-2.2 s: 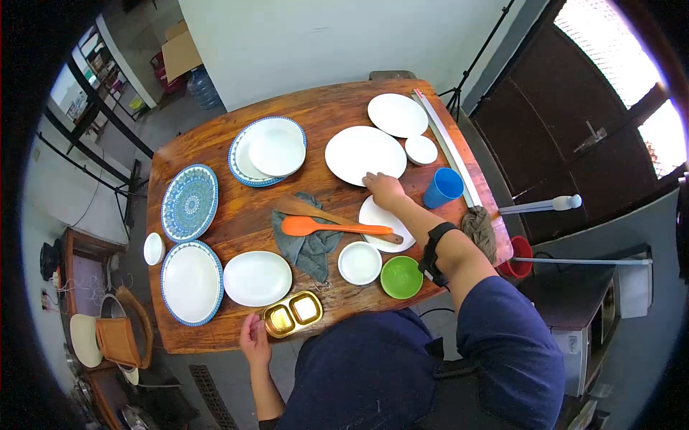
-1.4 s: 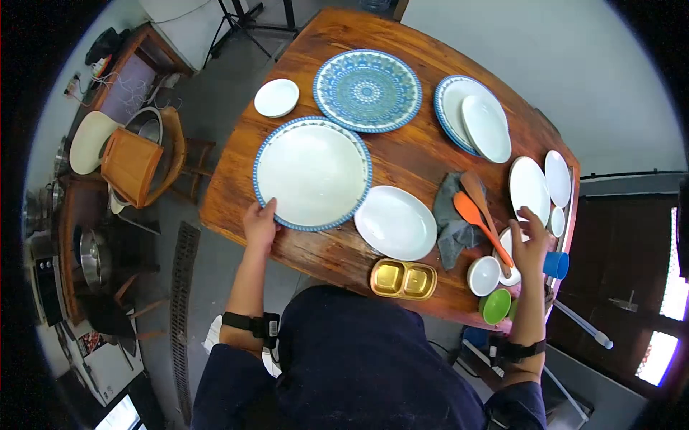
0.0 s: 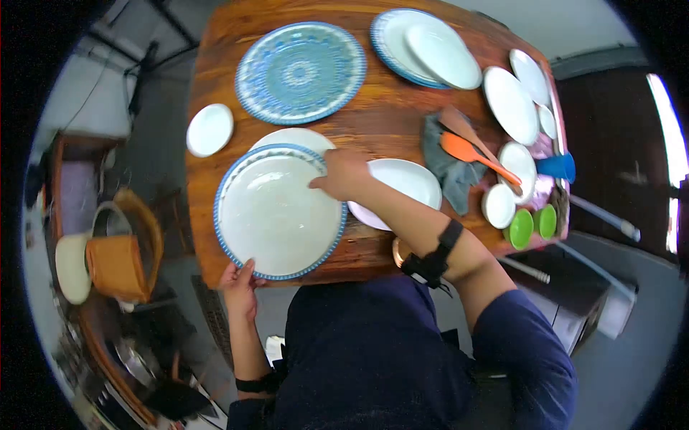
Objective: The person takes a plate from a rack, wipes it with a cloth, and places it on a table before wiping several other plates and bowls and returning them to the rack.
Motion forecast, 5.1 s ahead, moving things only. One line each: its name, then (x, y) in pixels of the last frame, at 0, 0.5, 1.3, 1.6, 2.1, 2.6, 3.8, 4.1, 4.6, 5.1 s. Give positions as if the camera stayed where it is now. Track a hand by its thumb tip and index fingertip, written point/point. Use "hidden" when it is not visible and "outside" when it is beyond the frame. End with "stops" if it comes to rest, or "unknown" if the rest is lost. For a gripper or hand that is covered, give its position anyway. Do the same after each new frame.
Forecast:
white plate with black rim: (517, 172) (517, 172) (513, 173) (507, 172) (536, 185) (555, 199) (455, 204) (377, 223) (273, 200) (283, 205)
left hand: (250, 260)/(249, 255) (255, 257)/(254, 254) (390, 259)/(360, 248) (418, 280)/(400, 271) (409, 297)/(391, 290) (373, 271)/(354, 256) (437, 273)/(422, 236) (346, 275)/(330, 245) (256, 282)/(230, 268) (247, 280)/(219, 262)
right hand: (312, 187)/(329, 167) (349, 183)/(362, 155) (537, 187)/(536, 183) (531, 188)/(530, 187) (560, 195)/(558, 192) (574, 217)/(572, 213) (510, 201)/(502, 187) (428, 227)/(412, 208) (334, 232)/(314, 219) (348, 228)/(321, 214)

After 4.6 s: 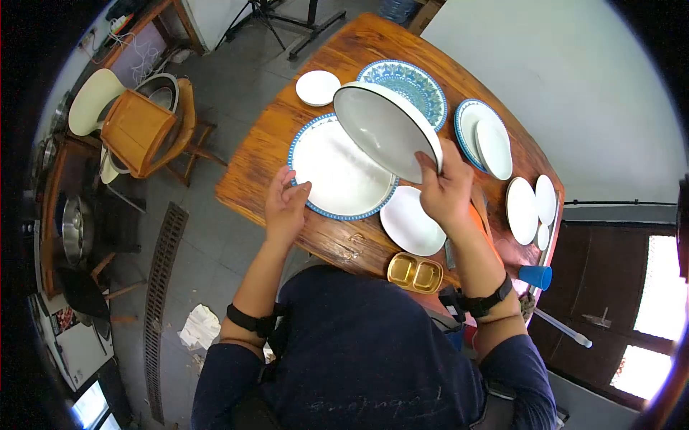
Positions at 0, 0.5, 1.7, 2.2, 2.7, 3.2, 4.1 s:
white plate with black rim: (388, 131) (372, 151) (433, 212) (509, 238) (505, 203) (492, 186) (496, 212)
gray cloth: hidden hidden (508, 228) (516, 239) (493, 218) (489, 216) (490, 227)
left hand: (307, 185)/(289, 166) (309, 174)/(294, 151) (414, 223)/(412, 205) (504, 241)/(503, 221) (490, 215)/(494, 209) (472, 218)/(478, 206) (485, 206)/(485, 199)
right hand: (425, 156)/(426, 140) (404, 186)/(401, 162) (539, 225)/(537, 216) (544, 269)/(561, 238) (493, 273)/(504, 239) (474, 260)/(495, 216) (490, 284)/(490, 269)

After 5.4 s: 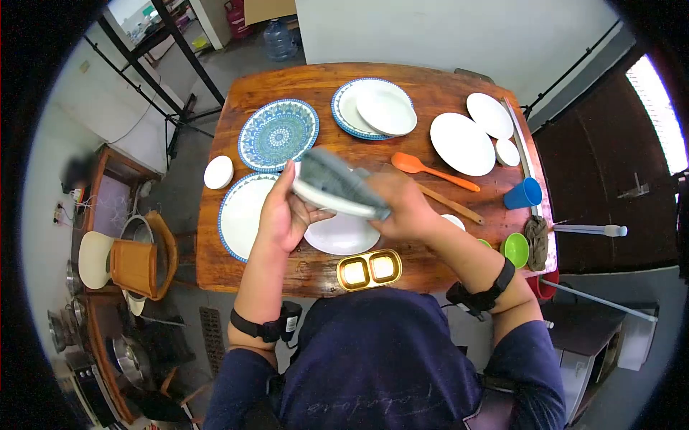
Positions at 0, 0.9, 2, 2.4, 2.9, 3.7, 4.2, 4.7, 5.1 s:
white plate with black rim: (332, 196) (340, 149) (337, 218) (329, 168) (337, 157) (342, 175) (353, 222) (298, 229) (403, 320)
gray cloth: (339, 181) (350, 177) (365, 162) (383, 145) (334, 203) (390, 197) (356, 179) (385, 178) (385, 178)
left hand: (291, 171)/(313, 172) (336, 207)/(335, 183) (324, 217)/(322, 182) (304, 186)/(305, 162) (312, 182)/(317, 158) (293, 183)/(303, 172) (318, 206)/(323, 193) (243, 221)/(258, 215) (368, 284)/(377, 279)
right hand: (373, 216)/(357, 188) (374, 206)/(359, 172) (394, 172)/(390, 126) (394, 137)/(401, 108) (351, 234)/(335, 202) (391, 182)/(394, 160) (392, 176)/(372, 152) (380, 200)/(389, 158) (436, 334)/(430, 315)

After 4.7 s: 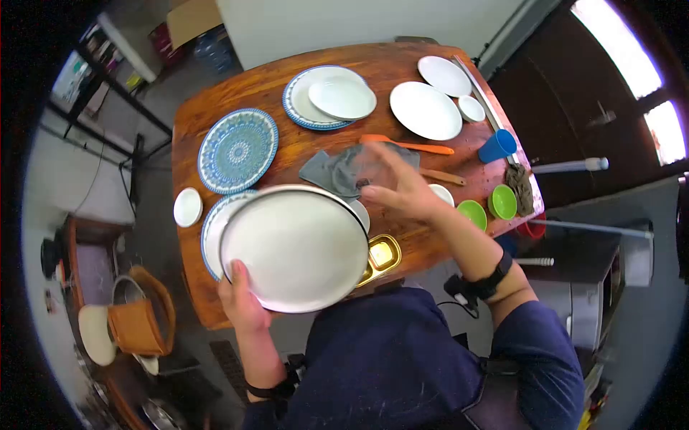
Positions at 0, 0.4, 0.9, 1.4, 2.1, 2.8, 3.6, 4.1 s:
white plate with black rim: (294, 248) (426, 307) (523, 385) (482, 429) outside outside hidden outside
left hand: (235, 260)/(246, 246) (384, 283)/(388, 275) (498, 320)/(498, 313) (490, 311)/(488, 308) (516, 408)/(518, 404) outside outside outside
right hand: (370, 195)/(367, 148) (461, 311)/(449, 294) (523, 396)/(522, 391) outside outside outside unknown

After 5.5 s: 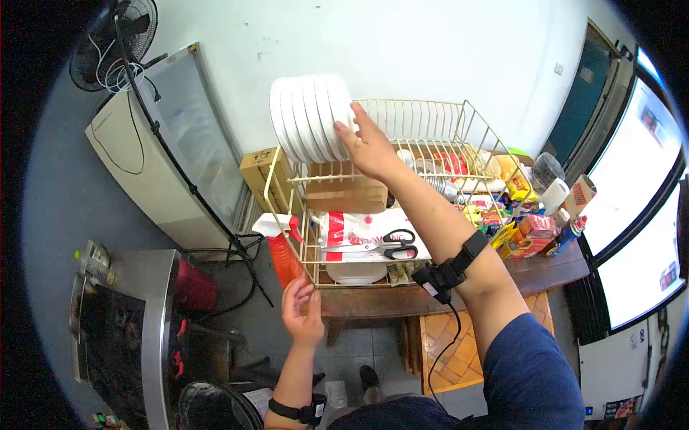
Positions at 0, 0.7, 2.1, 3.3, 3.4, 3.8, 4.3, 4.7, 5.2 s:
left hand: (315, 295)/(302, 281) outside unknown
right hand: (341, 126)/(357, 108) (393, 359)/(392, 343) unknown

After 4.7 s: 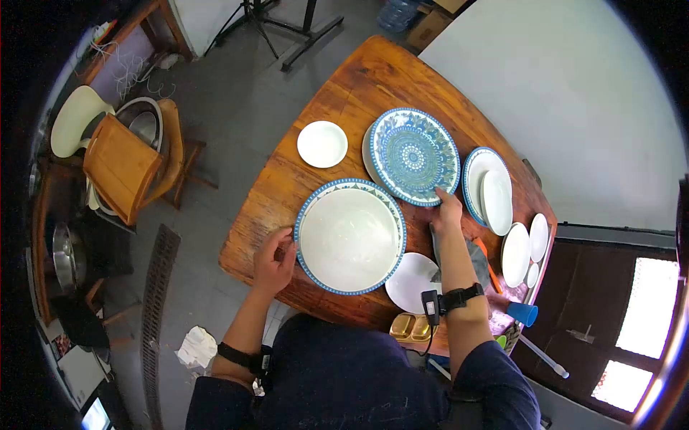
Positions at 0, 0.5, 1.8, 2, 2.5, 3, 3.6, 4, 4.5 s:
blue patterned plate: (413, 157) (421, 188) (339, 260) (344, 255) (391, 220) (409, 193) (414, 178) (421, 171) (430, 176)
white plate with black rim: hidden hidden (423, 173) (432, 185) (474, 259) (478, 314) (476, 322) (481, 323) (486, 326)
left hand: (294, 246)/(289, 232) (339, 249)/(330, 222) (303, 315)/(291, 290) (305, 310)/(295, 283) (350, 259)/(347, 237) (381, 217)/(378, 203) (393, 202)/(385, 191) (406, 191)/(400, 186) (425, 196)/(411, 196)
right hand: (437, 189)/(435, 185) (461, 220)/(456, 210) (450, 192)/(452, 186) (461, 202)/(464, 194) (493, 282)/(497, 271) (487, 336)/(491, 328) (487, 343)/(490, 335) (492, 344)/(495, 336) (494, 348)/(497, 340)

